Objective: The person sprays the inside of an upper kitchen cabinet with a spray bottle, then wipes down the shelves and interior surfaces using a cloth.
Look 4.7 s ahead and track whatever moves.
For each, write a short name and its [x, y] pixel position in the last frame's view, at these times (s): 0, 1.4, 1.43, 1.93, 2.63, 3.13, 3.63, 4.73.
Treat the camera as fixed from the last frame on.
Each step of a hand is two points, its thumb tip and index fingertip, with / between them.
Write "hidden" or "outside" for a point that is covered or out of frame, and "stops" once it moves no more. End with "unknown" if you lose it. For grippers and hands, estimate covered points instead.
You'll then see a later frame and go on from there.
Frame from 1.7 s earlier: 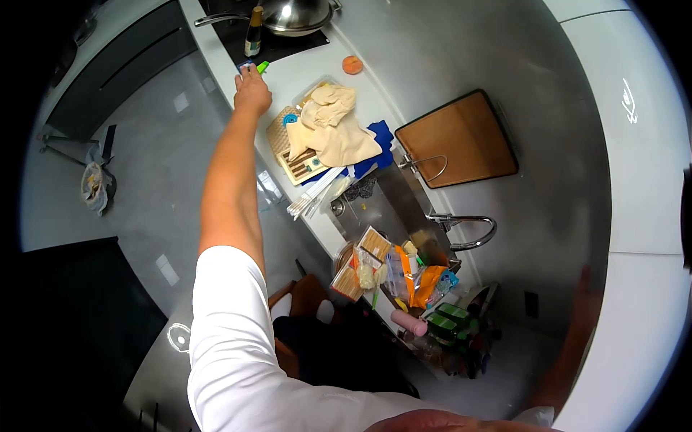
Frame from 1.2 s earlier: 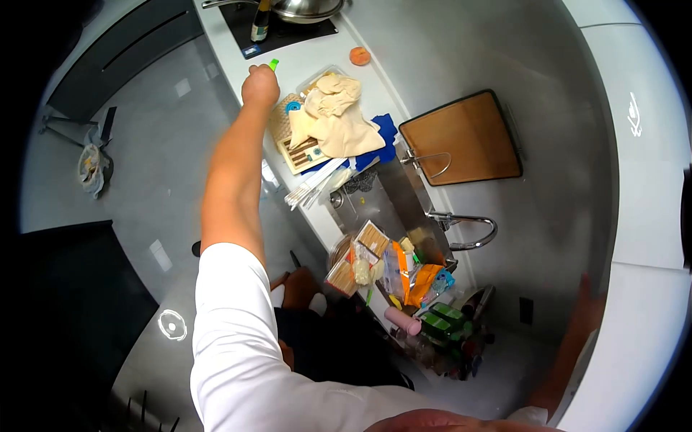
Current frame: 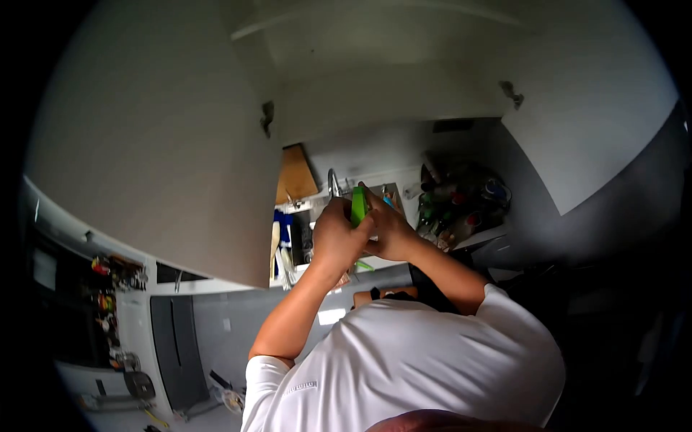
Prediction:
white and green spray bottle: [359, 211] outside outside [417, 1] [404, 15] [381, 24] [431, 29] [526, 63]
left hand: [372, 218]/[351, 213] [350, 178]/[339, 164] [350, 178]/[339, 165] [347, 180]/[340, 166] [357, 185]/[348, 173] [358, 193]/[348, 181] [357, 195]/[349, 183] [379, 191]/[369, 180]
right hand: [362, 242]/[358, 190] outside outside outside outside outside outside [524, 21]/[526, 20]

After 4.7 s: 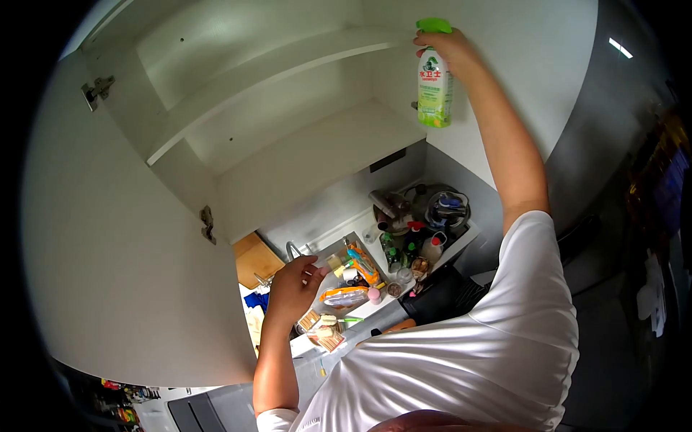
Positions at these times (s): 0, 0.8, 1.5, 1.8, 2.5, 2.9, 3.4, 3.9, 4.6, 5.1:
white and green spray bottle: [434, 78] [395, 96] [295, 176] [300, 232] [321, 237] [375, 212] [413, 201] [375, 231] [323, 252] [371, 229]
left hand: [326, 271]/[316, 262] [329, 273]/[319, 263] [284, 212]/[254, 193] [313, 254]/[293, 237] [330, 263]/[312, 244] [347, 261]/[335, 245] [366, 250]/[355, 233] [357, 255]/[347, 241] [317, 274]/[315, 264] [326, 268]/[323, 255]
right hand: [416, 40]/[418, 36] [367, 58]/[361, 47] [264, 148]/[257, 134] [277, 221]/[273, 205] [301, 226]/[304, 216] [362, 192]/[366, 185] [409, 175]/[414, 171] [359, 221]/[357, 211] [310, 256]/[303, 244] [356, 217]/[355, 208]

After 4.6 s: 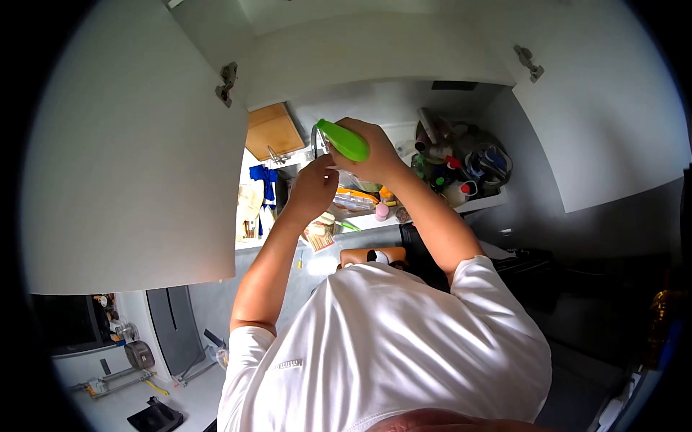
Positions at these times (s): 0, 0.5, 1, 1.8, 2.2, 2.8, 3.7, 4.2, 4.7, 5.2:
white and green spray bottle: [351, 151] [418, 148] [471, 146] [404, 117] [447, 114] [421, 132] [475, 143] [486, 143] [470, 139] [453, 98]
left hand: [335, 173]/[337, 160] [347, 169]/[350, 154] [360, 168]/[361, 154] [347, 171]/[346, 156] [348, 171]/[347, 156] [350, 170]/[348, 156] [356, 169]/[355, 156] [368, 170]/[366, 157] [355, 174]/[353, 162] [357, 174]/[354, 161]
right hand: [335, 150]/[331, 133] [408, 127]/[410, 117] [471, 120]/[477, 109] [387, 84]/[392, 76] [442, 78]/[445, 71] [403, 108]/[403, 100] [475, 115]/[478, 106] [484, 117]/[487, 109] [465, 114]/[467, 106] [447, 64]/[448, 60]

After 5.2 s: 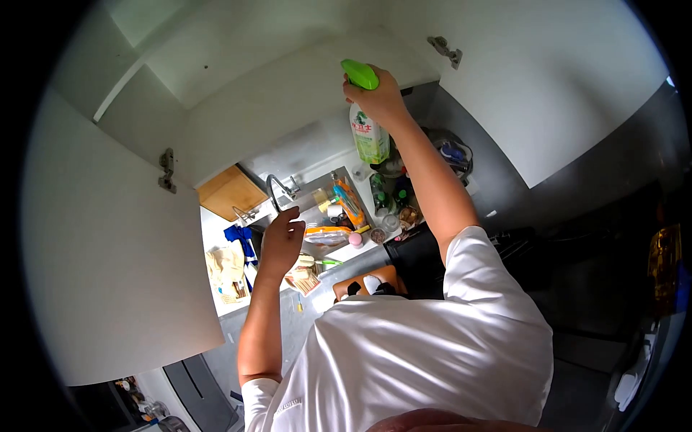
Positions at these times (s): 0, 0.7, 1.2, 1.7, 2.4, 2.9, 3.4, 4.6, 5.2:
white and green spray bottle: [365, 120] [369, 47] outside outside [223, 43] [292, 259] [276, 330] [232, 313] [213, 308]
left hand: [300, 223]/[295, 211] [285, 225]/[280, 212] [267, 166]/[263, 142] [284, 40]/[259, 13] [218, 128]/[196, 113] [306, 278]/[271, 259] [286, 339]/[269, 331] [295, 339]/[288, 343] [293, 337]/[286, 340]
right hand: [348, 88]/[350, 84] outside outside outside [169, 22]/[172, 15] [265, 264]/[254, 251] [279, 348]/[261, 335] [229, 319]/[228, 311] [208, 311]/[207, 306]

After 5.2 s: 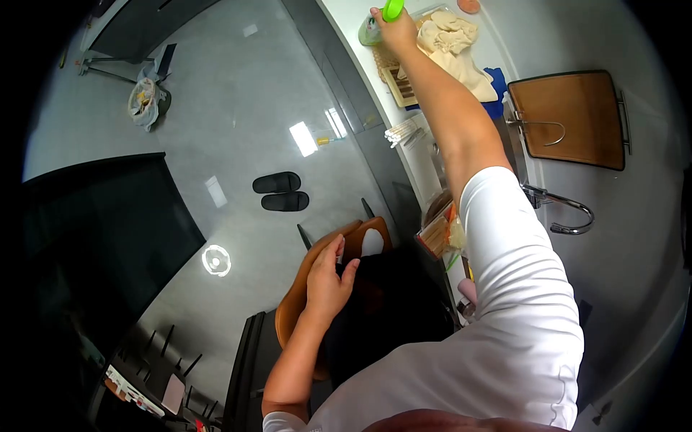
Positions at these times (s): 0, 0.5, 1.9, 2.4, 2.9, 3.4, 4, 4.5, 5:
blue cloth: [491, 108] [491, 108] [459, 95] [479, 87] [527, 93] [540, 357] outside outside hidden
left hand: [356, 262]/[339, 237] [368, 250]/[357, 227] [367, 252]/[359, 234] [368, 263]/[360, 245] [371, 287]/[362, 264] [490, 401]/[515, 384] unknown
right hand: [374, 10]/[383, 9] [364, 1]/[378, 2] [470, 84]/[466, 85] [518, 72]/[513, 70] [590, 107]/[584, 96] [607, 333]/[600, 342] outside/[597, 403] [596, 427]/[599, 422] unknown

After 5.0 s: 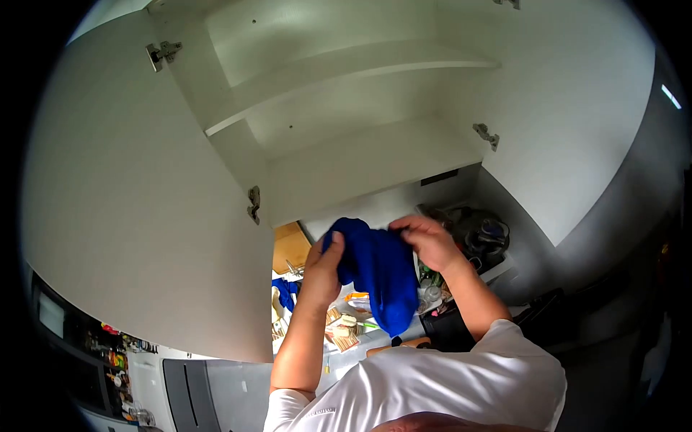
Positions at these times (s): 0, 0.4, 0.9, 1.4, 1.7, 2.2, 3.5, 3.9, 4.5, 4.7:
blue cloth: [375, 270] [372, 246] [349, 223] [378, 251] [378, 242] [377, 256] [385, 116] [362, 59] [329, 71] [299, 78]
left hand: [337, 234]/[351, 228] [323, 225]/[344, 223] [321, 196]/[325, 189] [339, 236]/[326, 226] [323, 247]/[323, 237] [340, 277]/[330, 254] [324, 86]/[306, 88] [320, 39]/[309, 30] [323, 71]/[316, 79] [297, 74]/[291, 82]
right hand: [408, 236]/[394, 224] [388, 230]/[384, 218] [414, 174]/[405, 168] [408, 202]/[399, 192] [410, 203]/[401, 199] [415, 216]/[407, 211] [429, 77]/[425, 70] [368, 23]/[374, 20] [321, 68]/[326, 56] [296, 71]/[305, 54]

